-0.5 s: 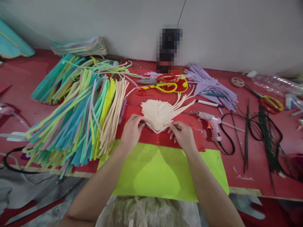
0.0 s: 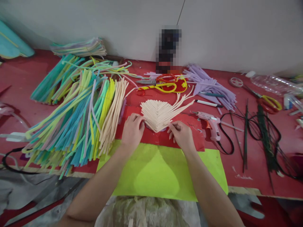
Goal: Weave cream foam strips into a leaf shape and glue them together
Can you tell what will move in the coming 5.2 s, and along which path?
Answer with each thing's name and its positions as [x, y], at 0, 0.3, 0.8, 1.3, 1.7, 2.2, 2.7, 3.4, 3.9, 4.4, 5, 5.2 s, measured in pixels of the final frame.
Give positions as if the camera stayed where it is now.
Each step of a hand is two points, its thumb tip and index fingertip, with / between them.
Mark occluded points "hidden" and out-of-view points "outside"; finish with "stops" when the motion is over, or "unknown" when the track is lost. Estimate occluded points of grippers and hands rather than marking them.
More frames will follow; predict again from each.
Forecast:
left hand: [142, 123]/[146, 121] [153, 129]/[159, 120] [154, 130]/[158, 121] [157, 132]/[159, 121] [156, 131]/[159, 121] [156, 131]/[159, 121] [156, 131]/[158, 121] [149, 124]/[153, 115] [146, 121]/[147, 120] [144, 122]/[143, 121] stops
right hand: [168, 123]/[170, 128] [168, 122]/[169, 128] [168, 122]/[170, 128] [168, 123]/[170, 129] [168, 124]/[170, 129] [169, 124]/[171, 128] [169, 125]/[168, 127] [162, 128]/[163, 126] stops

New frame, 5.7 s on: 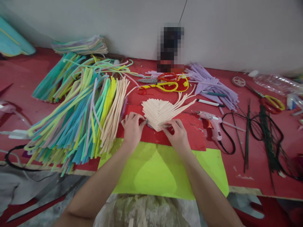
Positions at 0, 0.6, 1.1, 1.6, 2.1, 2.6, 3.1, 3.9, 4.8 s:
bent cream strip: [158, 131] [157, 131] [159, 130] [163, 132] [162, 135] [175, 115] [172, 118] [237, 119] [260, 124]
left hand: [145, 120]/[143, 120] [140, 119]/[142, 117] [153, 127]/[153, 125] [158, 134]/[158, 135] [160, 133]/[160, 133] [146, 118]/[144, 110] unknown
right hand: [163, 127]/[164, 126] [163, 127]/[164, 126] [172, 123]/[172, 124] [169, 129]/[167, 129] [166, 137]/[164, 139] [180, 121]/[177, 122] [177, 123]/[174, 123] [226, 126]/[225, 126] [245, 129]/[240, 129]

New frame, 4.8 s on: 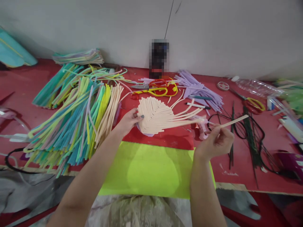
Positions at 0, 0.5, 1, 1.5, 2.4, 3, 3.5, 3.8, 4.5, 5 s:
cream woven leaf: [153, 115] [155, 121] [154, 122] [154, 120] [154, 120] [154, 120] [154, 120] [154, 120] [156, 112] [148, 119]
bent cream strip: [231, 123] [223, 122] [155, 132] [150, 137] [150, 136] [148, 136] [156, 132] [162, 124] [203, 116] [192, 114]
left hand: [145, 117]/[143, 112] [147, 121]/[148, 114] [135, 123]/[140, 116] [141, 148]/[147, 136] [141, 148]/[147, 136] [140, 145]/[144, 134] [134, 132]/[137, 124] [138, 121]/[138, 115] [148, 114]/[147, 109] [141, 123]/[141, 120]
right hand: [220, 128]/[217, 128] [212, 127]/[210, 127] [164, 138]/[158, 136] [158, 139]/[152, 137] [157, 142]/[150, 137] [156, 142]/[150, 138] [160, 136]/[155, 134] [165, 130]/[162, 130] [204, 125]/[205, 124] [191, 123]/[191, 122]

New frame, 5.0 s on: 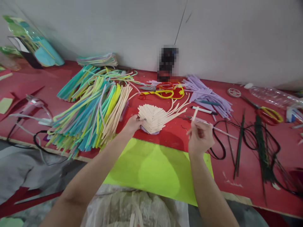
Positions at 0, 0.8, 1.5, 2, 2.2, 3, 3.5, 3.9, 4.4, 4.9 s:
bent cream strip: [195, 116] [148, 123] [147, 127] [148, 130] [149, 130] [149, 132] stops
left hand: [145, 121]/[145, 118] [148, 122]/[148, 121] [144, 120]/[141, 120] [143, 121]/[142, 119] [141, 120]/[142, 120] [139, 124]/[139, 124] [139, 123]/[139, 122] [148, 143]/[150, 128] [146, 147]/[152, 134] [146, 146]/[151, 135]
right hand: [193, 124]/[193, 123] [151, 132]/[146, 132] [160, 126]/[160, 121] [161, 125]/[162, 126] [162, 125]/[164, 127] [162, 128]/[162, 129] stops

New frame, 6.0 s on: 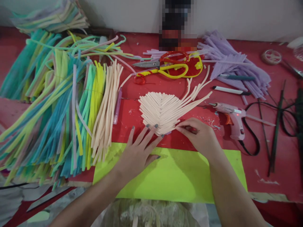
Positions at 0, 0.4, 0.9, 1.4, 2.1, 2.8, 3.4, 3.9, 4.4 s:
left hand: [157, 154]/[163, 136] [158, 154]/[161, 137] [151, 147]/[156, 133] [141, 136]/[142, 122] [140, 136]/[142, 126] [140, 136]/[141, 125] [152, 146]/[158, 134] [150, 144]/[154, 132] [152, 147]/[154, 132]
right hand: [177, 126]/[176, 128] [169, 131]/[163, 129] [161, 135]/[157, 128] stops

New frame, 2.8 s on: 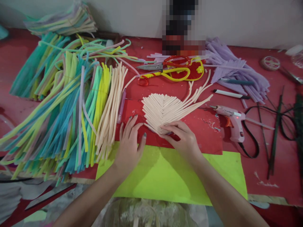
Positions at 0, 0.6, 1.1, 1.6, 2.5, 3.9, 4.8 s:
bent cream strip: [159, 134] [161, 132] [160, 132] [161, 132] [165, 131] [163, 134] [162, 134]
left hand: [143, 135]/[144, 124] [154, 145]/[159, 134] [152, 144]/[156, 132] [154, 147]/[156, 132] [162, 153]/[162, 133] [160, 150]/[164, 136] [160, 150]/[165, 135]
right hand: [163, 133]/[160, 129] [164, 133]/[160, 129] [163, 133]/[159, 129] [163, 133]/[160, 128] [168, 133]/[165, 129] [179, 134]/[173, 130] [171, 148]/[168, 133]

